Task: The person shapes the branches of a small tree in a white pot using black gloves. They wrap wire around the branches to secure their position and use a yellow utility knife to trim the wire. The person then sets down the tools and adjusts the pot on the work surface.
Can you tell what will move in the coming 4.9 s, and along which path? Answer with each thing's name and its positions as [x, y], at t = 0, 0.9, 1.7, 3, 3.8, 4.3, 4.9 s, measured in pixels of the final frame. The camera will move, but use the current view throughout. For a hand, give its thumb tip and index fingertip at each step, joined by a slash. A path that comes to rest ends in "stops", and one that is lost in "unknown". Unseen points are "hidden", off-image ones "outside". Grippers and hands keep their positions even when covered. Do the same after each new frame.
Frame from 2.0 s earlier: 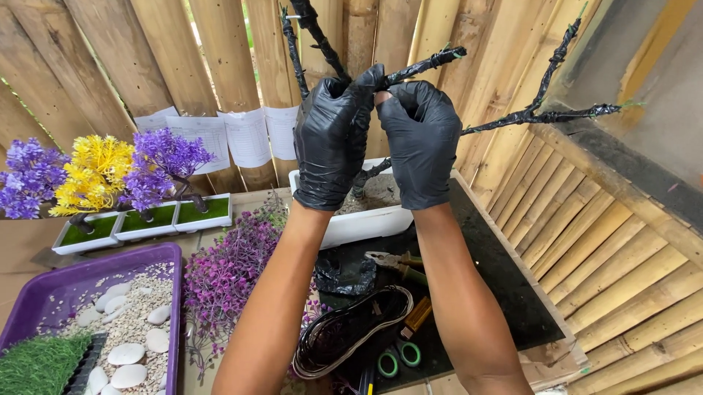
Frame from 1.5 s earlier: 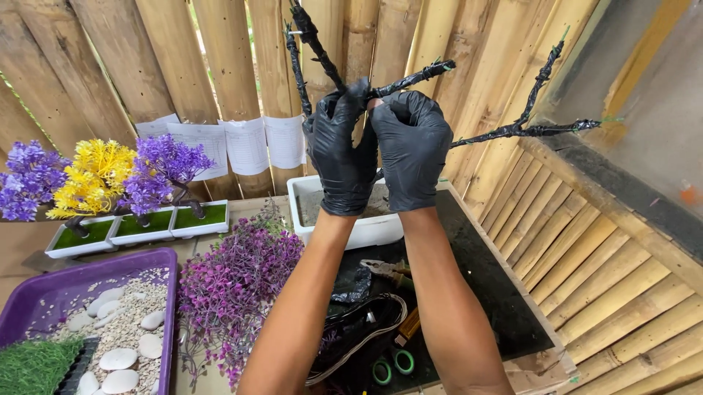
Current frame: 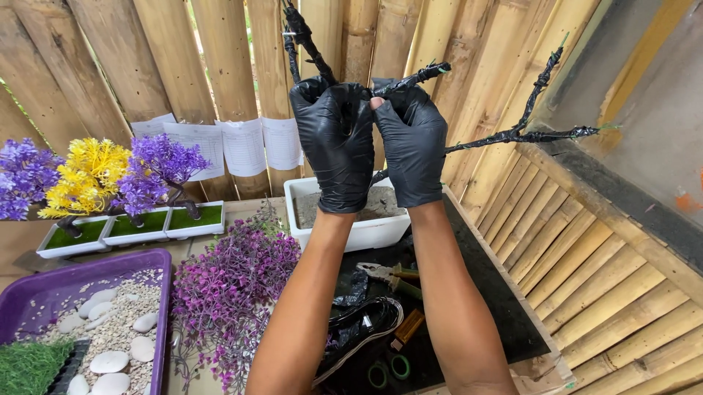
black plastic wrapping strip: [370, 93] [379, 98] [377, 101] [373, 100] [374, 106] stops
left hand: [372, 90]/[362, 94] [364, 88]/[361, 83] [367, 92]/[362, 85] [371, 102]/[357, 84] [362, 118]/[365, 84] [370, 103]/[363, 80] [356, 93]/[352, 85]
right hand: [373, 95]/[374, 95] [372, 105]/[374, 72] [370, 107]/[376, 84] [373, 105]/[373, 100] [382, 106]/[383, 111] [385, 102]/[390, 98] [385, 101]/[367, 114]

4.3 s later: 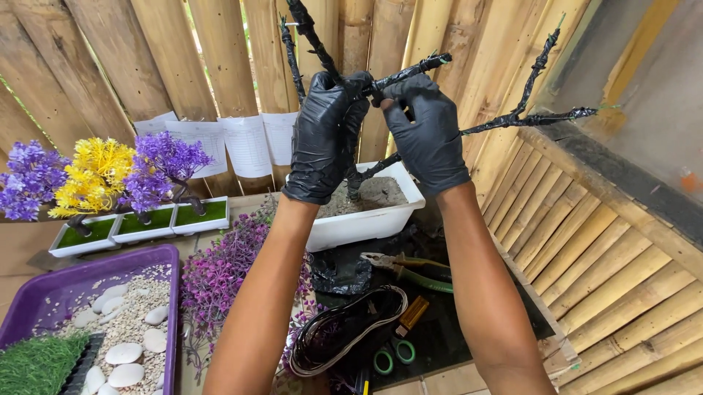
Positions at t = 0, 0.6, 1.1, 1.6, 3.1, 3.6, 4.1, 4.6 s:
yellow lighter: [412, 314] [412, 314] [412, 314] [412, 314] [454, 240] [386, 164] [372, 152] [408, 126]
black wrapped artificial tree: [351, 115] [352, 116] [350, 117] [353, 116] [345, 112] [341, 114] [336, 116] [344, 111]
left hand: [366, 90]/[359, 67] [352, 81]/[348, 73] [358, 101]/[365, 79] [358, 97]/[364, 74] [347, 98]/[357, 74] [324, 93]/[333, 67] [337, 95]/[345, 69] [360, 82]/[354, 64]
right hand: [382, 89]/[386, 85] [381, 88]/[365, 102] [380, 104]/[378, 105] [385, 105]/[385, 111] [446, 247]/[444, 232] [395, 145]/[378, 151] [388, 130]/[374, 132] [379, 100]/[383, 101]

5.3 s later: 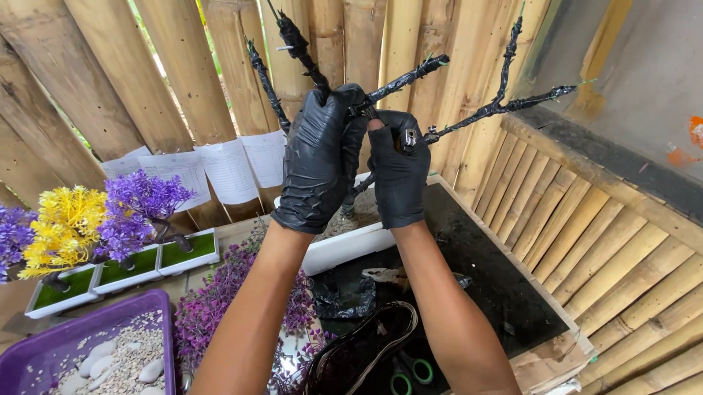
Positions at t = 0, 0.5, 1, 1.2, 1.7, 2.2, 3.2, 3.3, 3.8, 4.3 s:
yellow lighter: [408, 138] [415, 141] [367, 185] [368, 176] [365, 166] [364, 162] [405, 138] [410, 110] [392, 113] [395, 118]
left hand: [365, 110]/[360, 87] [357, 102]/[350, 78] [355, 105]/[350, 83] [353, 104]/[349, 82] [352, 107]/[351, 82] [355, 113]/[355, 83] [352, 88]/[351, 71] [354, 92]/[352, 76] [355, 101]/[357, 89] [352, 107]/[356, 81]
right hand: [373, 116]/[374, 126] [383, 119]/[386, 107] [366, 156]/[349, 163] [382, 152]/[360, 161] [366, 149]/[360, 144] [364, 147]/[358, 140] [415, 140]/[416, 120] [415, 115]/[423, 97] [387, 120]/[397, 95] [396, 128]/[405, 103]

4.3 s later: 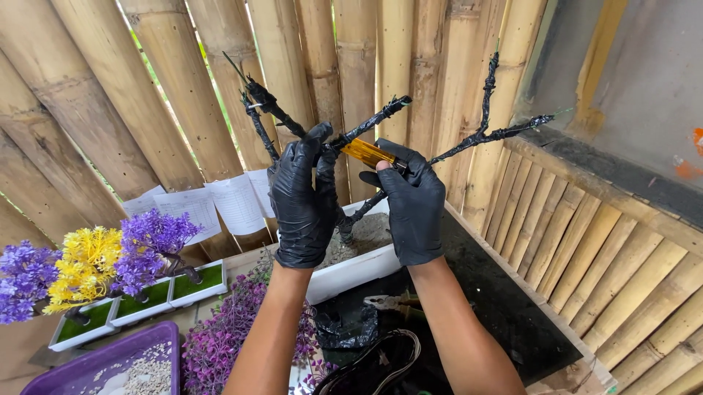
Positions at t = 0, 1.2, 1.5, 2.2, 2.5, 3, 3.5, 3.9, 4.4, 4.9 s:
yellow lighter: [370, 155] [366, 151] [346, 153] [378, 137] [373, 92] [358, 117] [359, 122] [359, 123] [361, 130] [358, 139]
left hand: [330, 147]/[330, 125] [335, 146]/[328, 139] [331, 153]/[332, 135] [325, 160]/[334, 140] [325, 158]/[335, 137] [326, 161]/[336, 137] [325, 171]/[337, 142] [327, 177]/[337, 141] [325, 174]/[333, 140] [327, 179]/[332, 144]
right hand: [377, 162]/[384, 139] [379, 150]/[372, 145] [344, 140]/[348, 137] [391, 138]/[389, 118] [372, 94]/[367, 69] [360, 118]/[351, 99] [361, 126]/[350, 111] [361, 127]/[350, 111] [362, 142]/[352, 120] [366, 146]/[361, 127]

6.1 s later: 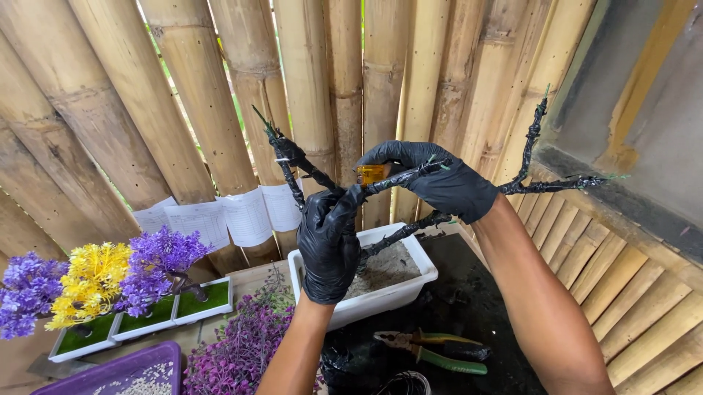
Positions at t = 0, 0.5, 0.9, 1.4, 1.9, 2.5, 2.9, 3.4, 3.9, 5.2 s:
yellow lighter: [373, 173] [379, 163] [380, 175] [408, 183] [457, 236] [432, 377] [437, 384] [443, 383] stops
coil of wire: [404, 385] [404, 385] [404, 385] [404, 385] [404, 385] [404, 385] outside outside stops
left hand: [343, 212]/[357, 183] [342, 206]/[357, 183] [345, 206]/[358, 184] [344, 199]/[348, 177] [332, 240]/[335, 205] [348, 394]/[341, 363] outside [350, 329]/[317, 291] [328, 299]/[304, 264] [333, 324]/[312, 291]
right hand: [383, 176]/[364, 160] [379, 164]/[365, 151] [383, 176]/[367, 170] [422, 185]/[422, 167] [474, 241]/[470, 218] [443, 386]/[441, 368] outside/[457, 394] [426, 287]/[425, 257] [423, 300]/[422, 278] [427, 274]/[429, 257]

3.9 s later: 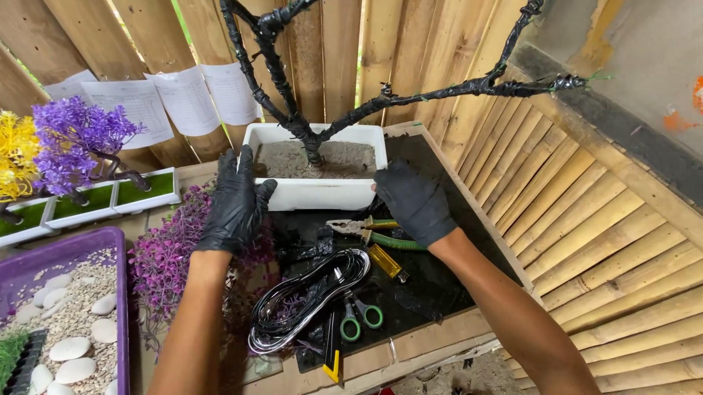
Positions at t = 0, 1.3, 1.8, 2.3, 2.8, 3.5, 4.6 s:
coil of wire: [310, 301] [310, 301] [310, 301] [310, 301] [325, 276] [288, 297] [443, 202]
left hand: [274, 182]/[247, 145] [279, 205]/[256, 172] [276, 210]/[259, 171] [282, 245]/[276, 207] [306, 296]/[315, 262] [268, 316]/[281, 267] [279, 350]/[264, 310]
right hand: [374, 186]/[375, 167] [381, 164]/[385, 149] [382, 165]/[387, 149] [382, 167]/[385, 153] [396, 247]/[390, 223] [322, 277]/[309, 281] [469, 221]/[475, 215]

